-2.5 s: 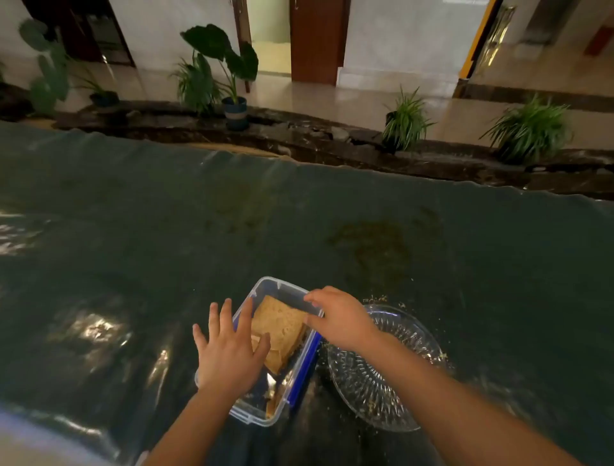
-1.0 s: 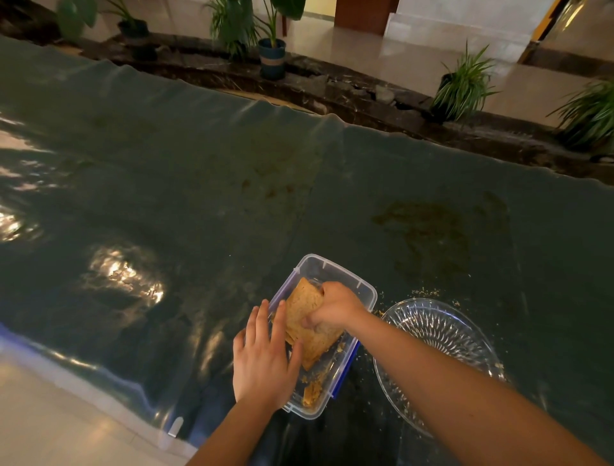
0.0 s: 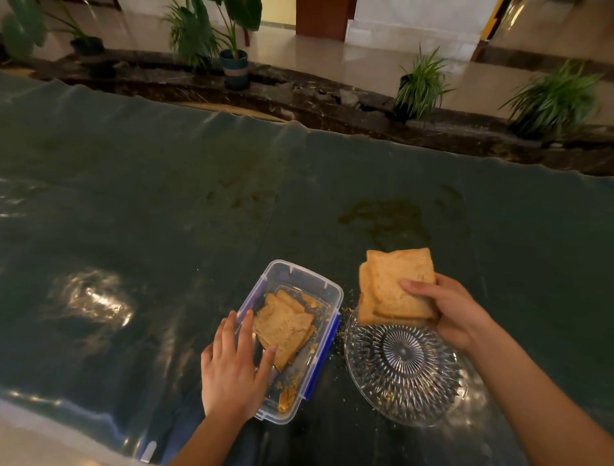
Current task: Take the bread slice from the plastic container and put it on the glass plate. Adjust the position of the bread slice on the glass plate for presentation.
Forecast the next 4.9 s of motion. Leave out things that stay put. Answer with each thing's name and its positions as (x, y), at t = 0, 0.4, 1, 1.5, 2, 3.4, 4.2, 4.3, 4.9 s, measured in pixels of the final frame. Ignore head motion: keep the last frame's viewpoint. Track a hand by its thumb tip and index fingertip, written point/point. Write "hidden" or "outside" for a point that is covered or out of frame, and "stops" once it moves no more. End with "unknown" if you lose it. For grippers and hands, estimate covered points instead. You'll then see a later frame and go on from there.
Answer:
square bread slice: (401, 282) (412, 334) (405, 329) (405, 329) (405, 329) (405, 329) (405, 329) (405, 329) (407, 321)
cracked bread slice: (282, 329) (282, 329) (282, 329) (282, 329) (278, 336) (415, 382) (409, 382) stops
notched bread slice: (388, 296) (400, 341) (390, 331) (390, 331) (390, 331) (390, 331) hidden hidden hidden
left hand: (271, 344)/(247, 313) (272, 342)/(248, 314) (268, 342)/(246, 314) (266, 342)/(246, 318) (266, 342)/(247, 317) (269, 344)/(246, 315) (387, 359)/(379, 325) (395, 354)/(384, 326) (390, 324)/(391, 325)
right hand: (402, 292)/(402, 278) (411, 336)/(421, 326) (373, 306)/(378, 285) (268, 324)/(285, 293) (263, 328)/(277, 308) (420, 378)/(434, 361) (436, 352)/(446, 337) (433, 349)/(442, 341) (423, 322)/(430, 315)

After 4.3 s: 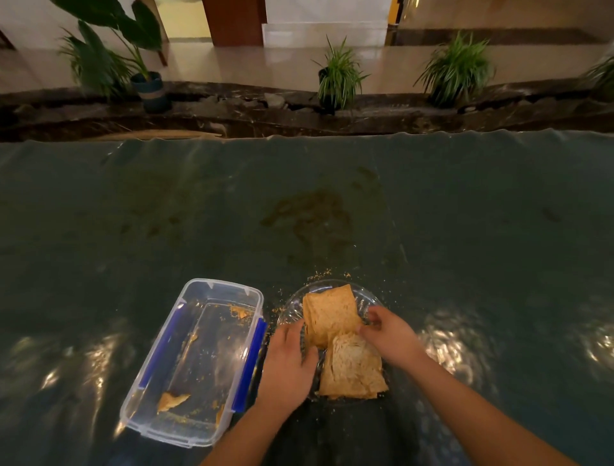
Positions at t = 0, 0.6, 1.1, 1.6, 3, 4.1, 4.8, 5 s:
square bread slice: (333, 312) (332, 307) (333, 299) (337, 301) (338, 304) (340, 301) (346, 303) (347, 303)
cracked bread slice: (354, 365) (354, 365) (354, 365) (354, 365) (337, 365) (337, 360) (340, 363) (340, 365)
left hand: (315, 343)/(305, 318) (312, 314)/(316, 314) (320, 318)/(317, 301) (329, 326)/(322, 306) (322, 372)/(322, 355) (325, 326)/(325, 310) (335, 366)/(322, 355) (341, 364)/(326, 351)
right hand: (355, 327)/(366, 317) (346, 304)/(355, 295) (348, 303)/(351, 292) (354, 313)/(358, 300) (350, 364)/(355, 342) (358, 308)/(365, 305) stops

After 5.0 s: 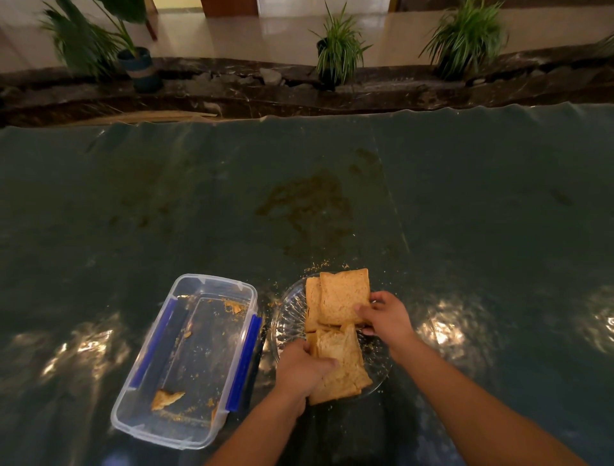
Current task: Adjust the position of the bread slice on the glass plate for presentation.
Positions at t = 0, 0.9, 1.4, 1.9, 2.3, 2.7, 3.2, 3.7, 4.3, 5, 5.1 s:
square bread slice: (344, 297) (361, 307) stops
cracked bread slice: (337, 364) (299, 352) (309, 328) (312, 330) (309, 329) (308, 329) (311, 331) (310, 331) (306, 333) stops
left hand: (337, 363)/(322, 349) (307, 350)/(290, 331) (314, 325)/(297, 311) (296, 316)/(289, 308) (289, 321)/(292, 314) (298, 333)/(299, 325) (299, 339)/(300, 319) (304, 345)/(305, 328) (300, 340)/(303, 322) (335, 327)/(336, 307) (343, 327)/(345, 307)
right hand: (356, 306)/(366, 299) (379, 319)/(385, 308) (385, 326)/(386, 320) (334, 318)/(331, 315) (328, 323)/(325, 315) (327, 319)/(324, 315) (362, 314)/(358, 304) (338, 362)/(332, 353) (322, 327)/(322, 323) (382, 319)/(388, 315) (378, 315)/(384, 316)

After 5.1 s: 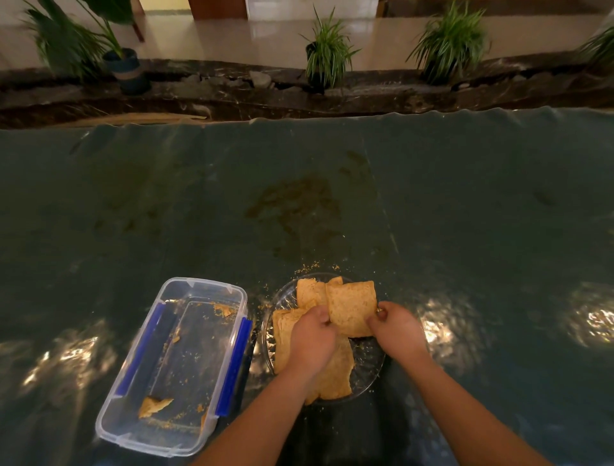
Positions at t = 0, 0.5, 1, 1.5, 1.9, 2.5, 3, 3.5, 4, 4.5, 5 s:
square bread slice: (351, 308) (350, 321) stops
cracked bread slice: (291, 333) (291, 333) (302, 334) stops
left hand: (333, 327)/(335, 308) (336, 345)/(332, 321) (302, 348)/(296, 326) (293, 358)/(282, 320) (289, 358)/(279, 320) (298, 379)/(295, 358) (315, 393)/(309, 368) (322, 388)/(316, 368) (307, 318)/(301, 302) (299, 324)/(299, 298) (284, 338)/(280, 309)
right hand: (368, 315)/(374, 316) (370, 325)/(371, 309) (379, 327)/(374, 310) (368, 339)/(373, 315) (366, 345)/(372, 319) (370, 358)/(369, 347) (350, 378)/(349, 357) (359, 371)/(355, 358) (341, 301)/(337, 289) (340, 302)/(333, 287) (370, 326)/(371, 308)

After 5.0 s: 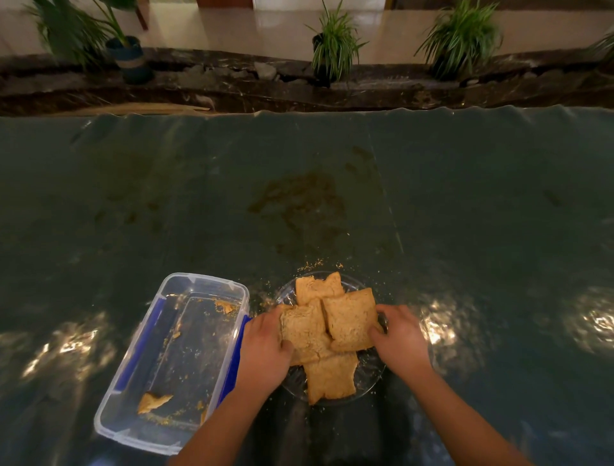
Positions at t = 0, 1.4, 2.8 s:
left hand: (286, 336)/(283, 307) (305, 368)/(282, 325) (296, 362)/(279, 321)
right hand: (373, 327)/(375, 309) (373, 350)/(373, 329) (355, 366)/(353, 344)

